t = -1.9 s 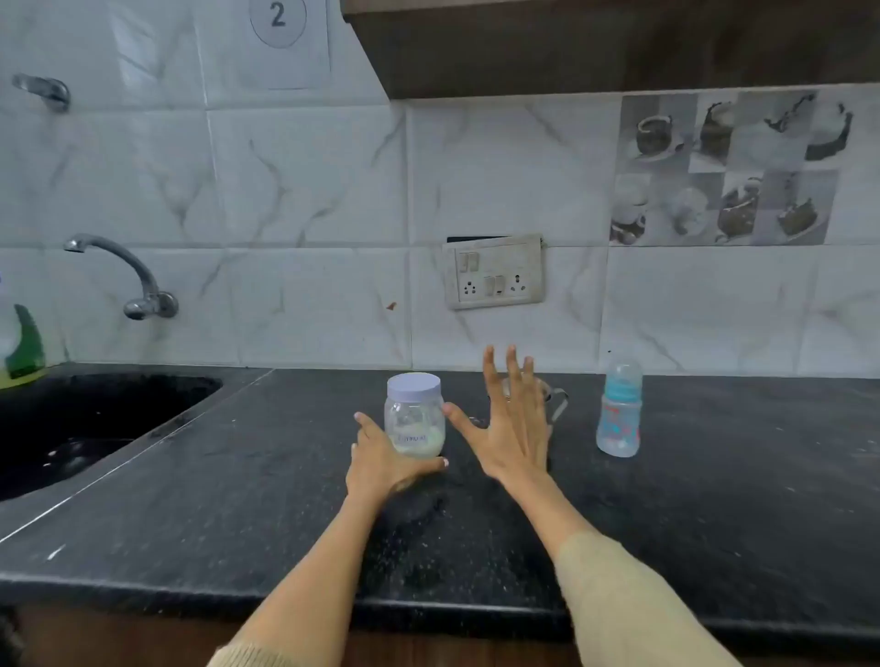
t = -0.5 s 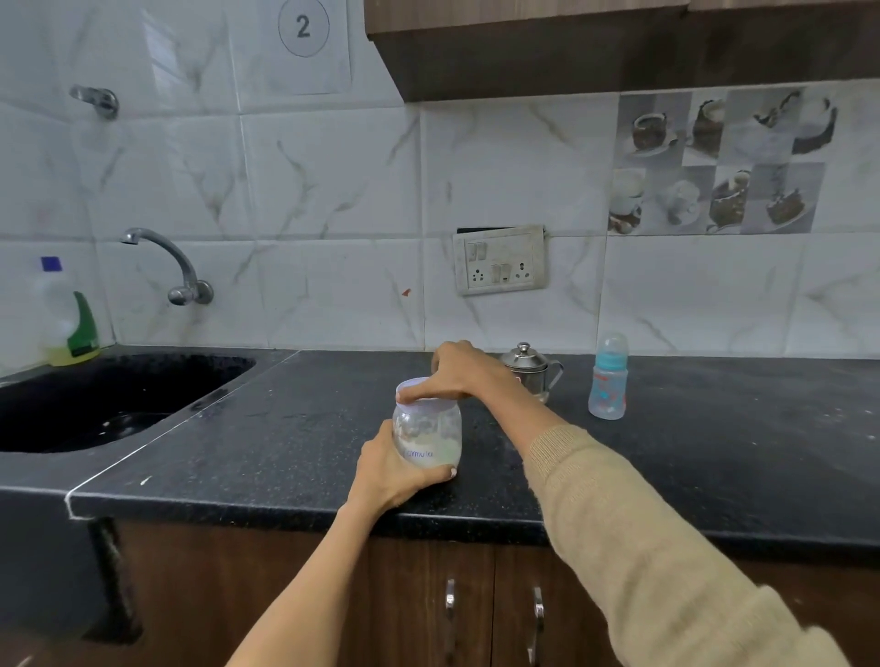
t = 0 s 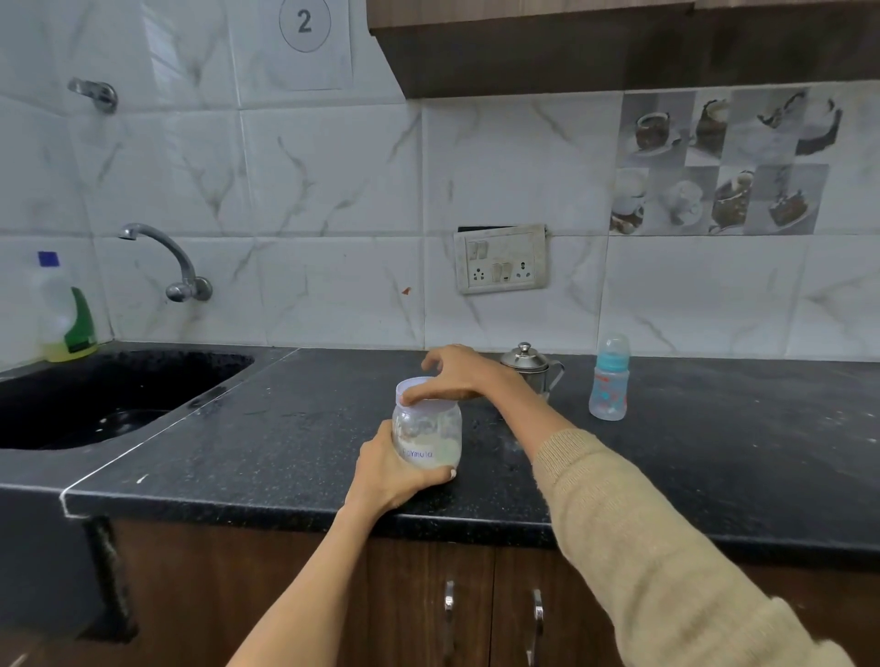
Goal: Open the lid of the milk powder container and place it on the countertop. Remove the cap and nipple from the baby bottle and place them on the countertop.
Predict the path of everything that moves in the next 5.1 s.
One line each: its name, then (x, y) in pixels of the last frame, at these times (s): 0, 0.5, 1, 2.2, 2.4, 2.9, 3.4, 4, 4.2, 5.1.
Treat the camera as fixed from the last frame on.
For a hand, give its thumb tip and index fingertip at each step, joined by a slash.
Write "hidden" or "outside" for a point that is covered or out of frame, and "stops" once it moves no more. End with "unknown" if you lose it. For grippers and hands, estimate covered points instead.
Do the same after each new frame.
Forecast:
lavender jar lid: (419, 388) (420, 388) (421, 387) (422, 390) (420, 388) (433, 342) (436, 383) (448, 401) (452, 407) (455, 408)
left hand: (454, 468)/(413, 426) (454, 470)/(413, 428) (454, 470)/(411, 428) (453, 469)/(412, 427) (454, 470)/(411, 428) (456, 471)/(415, 428) (451, 469)/(417, 426) (450, 466)/(413, 428) (455, 470)/(396, 421) (629, 418)/(562, 373)
right hand: (405, 396)/(428, 372) (402, 395)/(417, 363) (400, 399)/(431, 368) (409, 404)/(428, 392) (399, 410)/(434, 394) (420, 363)/(444, 344) (445, 395)/(454, 390) (434, 414)/(441, 421) (446, 414)/(465, 400) (598, 413)/(619, 401)

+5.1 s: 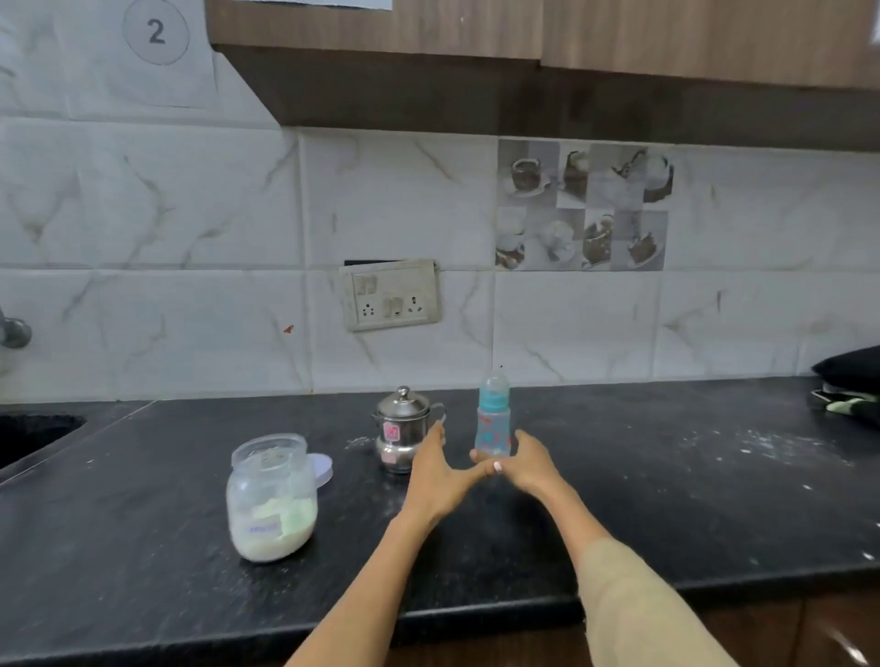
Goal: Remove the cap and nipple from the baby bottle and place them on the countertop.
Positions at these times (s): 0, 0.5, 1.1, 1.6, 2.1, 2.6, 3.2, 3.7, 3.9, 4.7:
patterned baby bottle: (492, 433) (495, 428) (469, 452) (410, 480) (405, 483) stops
clear bottle cap: (495, 381) (495, 381) (470, 400) (409, 422) (403, 423) stops
nipple with blue ring: (494, 397) (494, 397) (470, 420) (409, 444) (404, 446) stops
left hand: (502, 464)/(440, 417) (494, 423)/(469, 411) (478, 454)/(454, 431) (420, 478)/(393, 457) (428, 462)/(395, 437) (426, 456)/(399, 441) stops
right hand: (477, 458)/(501, 441) (481, 438)/(496, 424) (461, 464)/(472, 446) (402, 496)/(418, 474) (396, 508)/(416, 473) (444, 416)/(436, 414) (380, 439)/(394, 415) (381, 447)/(401, 428) (398, 452)/(379, 445) (380, 451)/(400, 431)

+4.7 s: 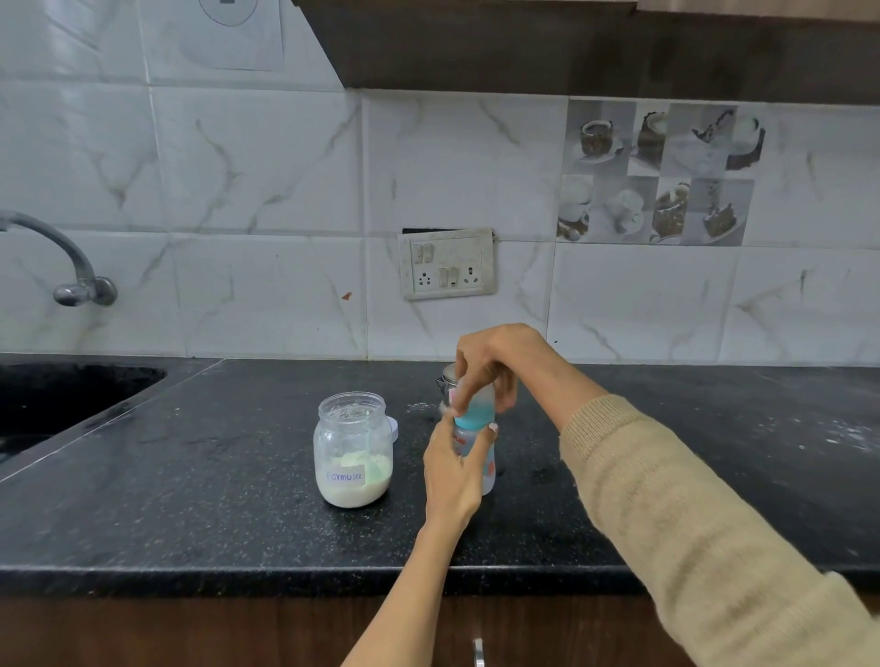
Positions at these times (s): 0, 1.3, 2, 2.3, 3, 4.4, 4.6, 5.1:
clear bottle cap: (476, 393) (499, 350) (537, 446) stops
nipple with blue ring: (474, 414) (477, 411) (479, 410) (478, 411) (478, 415) (476, 409) (480, 385) (554, 451)
right hand: (454, 417)/(470, 399) (517, 338)/(486, 363) (547, 459)/(516, 441) (549, 449)/(513, 419) (462, 418)/(464, 402) (468, 418)/(457, 400) (497, 395)/(460, 377) (568, 459)/(530, 436)

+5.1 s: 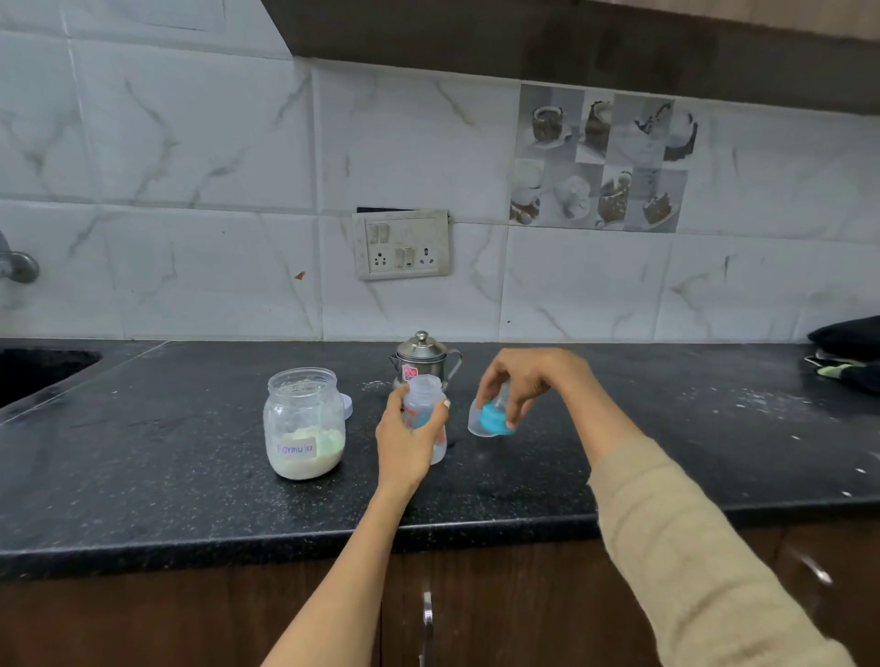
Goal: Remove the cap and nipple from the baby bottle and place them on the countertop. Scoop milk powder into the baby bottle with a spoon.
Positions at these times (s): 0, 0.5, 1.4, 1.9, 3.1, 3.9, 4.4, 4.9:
patterned baby bottle: (426, 422) (427, 422) (424, 419) (393, 399) stops
nipple with blue ring: (496, 417) (502, 446) stops
pale green measuring spoon: hidden hidden hidden hidden hidden hidden (289, 396) (314, 371)
left hand: (444, 401)/(424, 382) (445, 402)/(415, 380) (447, 404)/(411, 380) (418, 393)/(331, 359) (350, 455)/(271, 403) (347, 454)/(272, 402) (347, 453)/(282, 402) (347, 454)/(293, 409)
right hand: (511, 425)/(478, 407) (507, 455)/(481, 438) (464, 392)/(441, 363) (368, 369)/(350, 345) (312, 386)/(313, 371) (290, 383)/(285, 377) (299, 377)/(303, 377) (343, 352)/(343, 357)

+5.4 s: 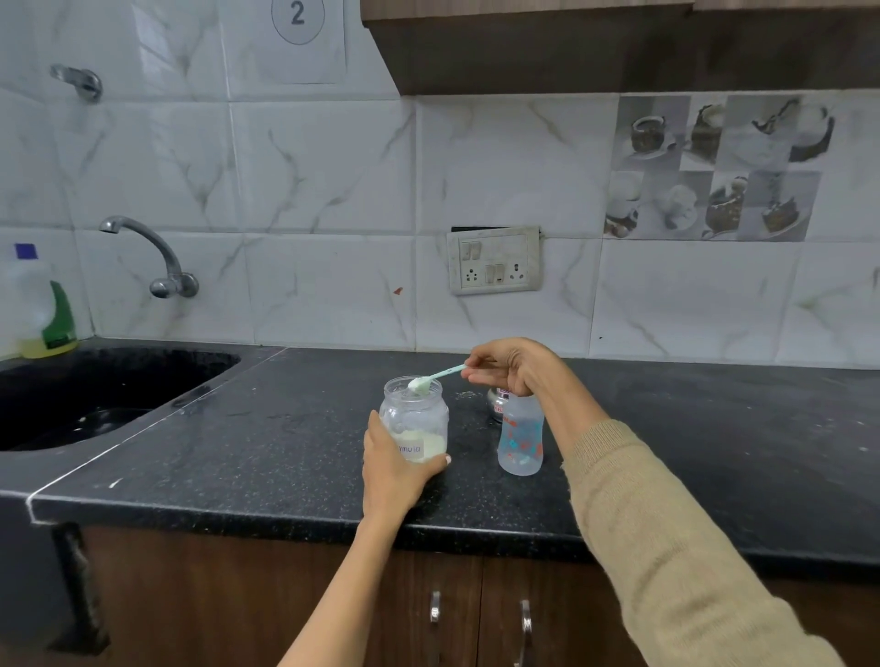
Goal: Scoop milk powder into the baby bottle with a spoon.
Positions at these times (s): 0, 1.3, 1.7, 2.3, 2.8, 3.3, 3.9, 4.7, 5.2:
clear milk powder jar: (414, 424) (433, 428) (433, 428) (433, 428) (433, 428) (433, 428) (433, 428) (413, 425) (413, 428)
pale green measuring spoon: (437, 375) (543, 380) (544, 389) (541, 387) (544, 387) (545, 384) (492, 346) (423, 402) (419, 409)
left hand: (452, 458)/(395, 412) (543, 439)/(509, 416) (545, 439)/(506, 414) (544, 440)/(507, 415) (544, 440)/(505, 414) (543, 440)/(508, 415) (474, 397)/(360, 364) (445, 466)/(405, 439) (447, 460)/(371, 419)
right hand: (470, 369)/(469, 371) (576, 378)/(576, 379) (577, 388)/(572, 377) (581, 380)/(574, 372) (576, 380)/(571, 374) (580, 389)/(581, 393) (528, 347)/(531, 349) (430, 382)/(439, 385) (444, 372)/(455, 376)

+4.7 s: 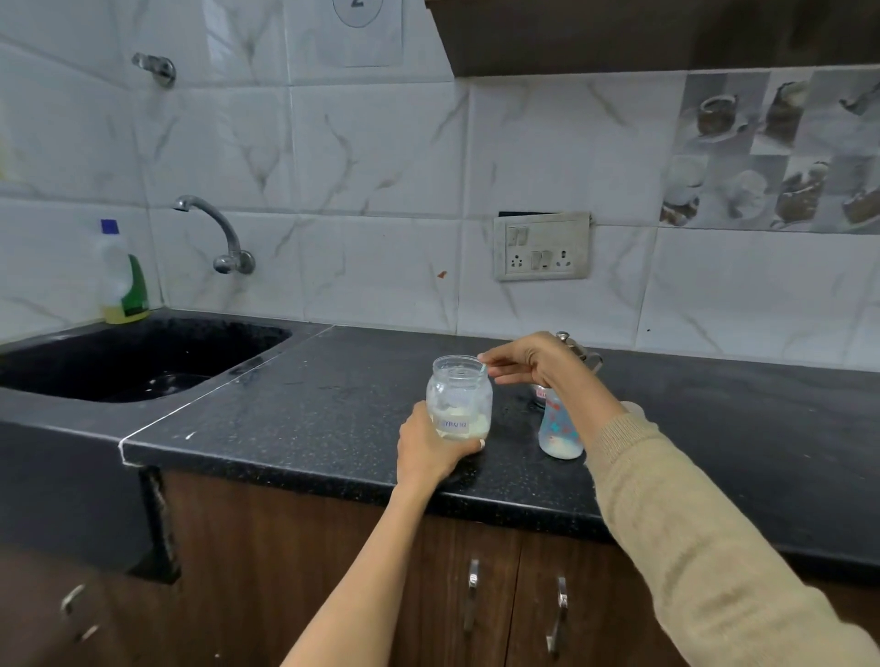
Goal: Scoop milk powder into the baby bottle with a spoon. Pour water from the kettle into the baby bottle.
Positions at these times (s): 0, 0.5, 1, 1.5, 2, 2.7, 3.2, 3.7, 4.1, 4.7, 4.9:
pale green measuring spoon: (469, 381) (465, 387) (460, 394) (456, 401) stops
small steel kettle: (561, 366) (561, 366) (561, 366) (561, 366) (561, 366) (570, 359) (584, 334) (627, 355) (636, 378) stops
left hand: (488, 444)/(450, 416) (491, 437)/(418, 395) (583, 405)/(492, 342) (597, 429)/(556, 403) (588, 425)/(556, 402) (587, 426)/(554, 403) (587, 428)/(552, 407) (589, 432)/(546, 413) stops
right hand: (477, 362)/(485, 366) (491, 353)/(501, 358) (589, 332)/(596, 338) (600, 338)/(613, 352) (583, 355)/(579, 355) (590, 361)/(583, 354) (608, 329)/(602, 325) (652, 329)/(640, 325) (654, 342)/(641, 336) (642, 339)/(630, 334) (641, 338)/(630, 332)

